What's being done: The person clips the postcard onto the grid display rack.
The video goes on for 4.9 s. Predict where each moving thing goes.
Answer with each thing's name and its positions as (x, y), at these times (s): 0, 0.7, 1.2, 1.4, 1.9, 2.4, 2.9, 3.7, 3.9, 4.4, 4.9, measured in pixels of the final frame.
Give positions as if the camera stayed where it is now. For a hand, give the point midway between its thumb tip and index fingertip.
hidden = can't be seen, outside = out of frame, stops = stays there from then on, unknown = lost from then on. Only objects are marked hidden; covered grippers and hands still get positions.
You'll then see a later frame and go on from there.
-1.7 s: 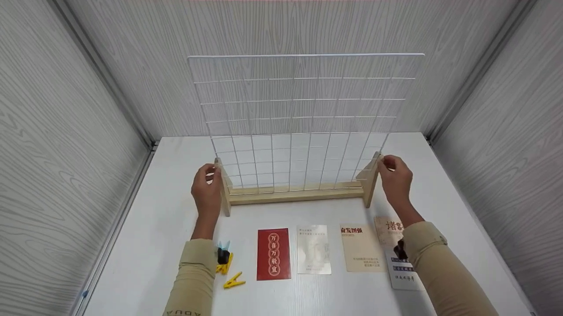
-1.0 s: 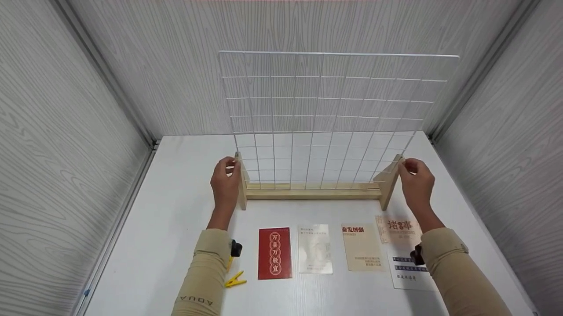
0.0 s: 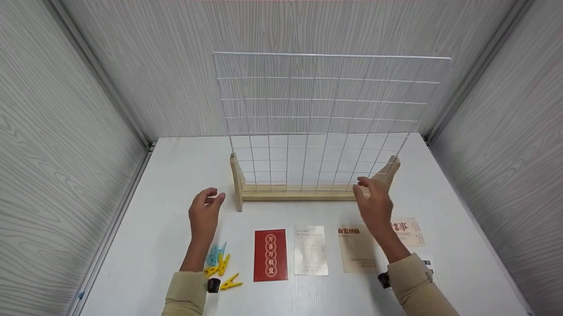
red postcard: (270, 255) (270, 255) (270, 255) (270, 255) (270, 255) (269, 254) (269, 254) (269, 252) (267, 248) (266, 242) (267, 234)
yellow clothespin: (211, 270) (211, 270) (211, 270) (211, 270) (209, 271) (208, 270) (204, 265) (205, 258) (206, 253) (211, 241) (219, 228)
left hand: (218, 186) (208, 233) (203, 255) (202, 260) (205, 267) (203, 266) (201, 253) (200, 241) (201, 237) (207, 227) (216, 215)
right hand: (352, 178) (295, 207) (276, 227) (273, 230) (272, 232) (273, 230) (276, 228) (275, 222) (276, 218) (277, 214) (277, 208)

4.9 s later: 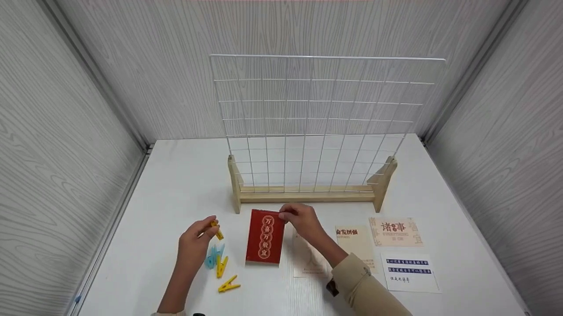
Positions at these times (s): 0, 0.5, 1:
red postcard: (266, 236) (268, 227) (271, 210)
yellow clothespin: (217, 230) (226, 214) (237, 197)
left hand: (214, 217) (224, 203) (234, 185)
right hand: (275, 210) (277, 201) (280, 187)

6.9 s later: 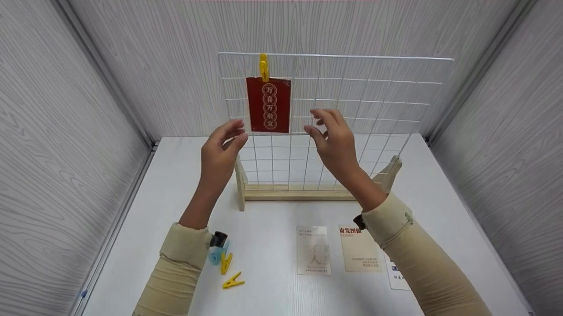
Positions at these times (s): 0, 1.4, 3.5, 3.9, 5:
yellow clothespin: (226, 263) (226, 263) (242, 260) (243, 260) (243, 251)

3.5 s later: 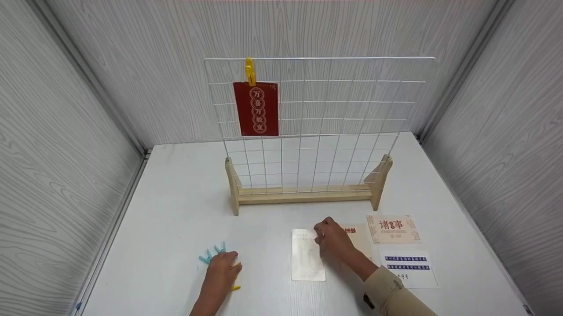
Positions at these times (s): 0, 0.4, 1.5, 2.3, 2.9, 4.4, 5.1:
glossy cream postcard: (308, 255) (304, 256) (299, 258) (298, 253) (303, 254) (315, 222) (324, 194)
yellow clothespin: (237, 265) (238, 265) (238, 256) (242, 247) (247, 249) (280, 213) (299, 175)
left hand: (237, 255) (238, 256) (244, 249) (246, 238) (249, 237) (282, 203) (300, 162)
right hand: (307, 229) (308, 232) (308, 231) (310, 227) (315, 225) (326, 195) (335, 169)

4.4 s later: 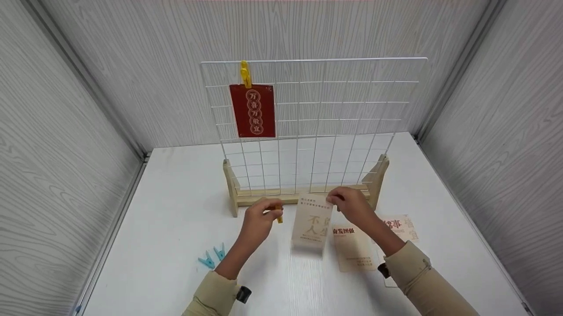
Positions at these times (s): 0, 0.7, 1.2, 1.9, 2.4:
glossy cream postcard: (312, 221) (321, 193) (323, 173) (326, 135) hidden
yellow clothespin: (278, 213) (296, 175) (304, 148) (312, 111) hidden
left hand: (280, 203) (297, 163) (305, 136) (312, 98) unknown
right hand: (323, 195) (332, 169) (334, 148) (338, 109) unknown

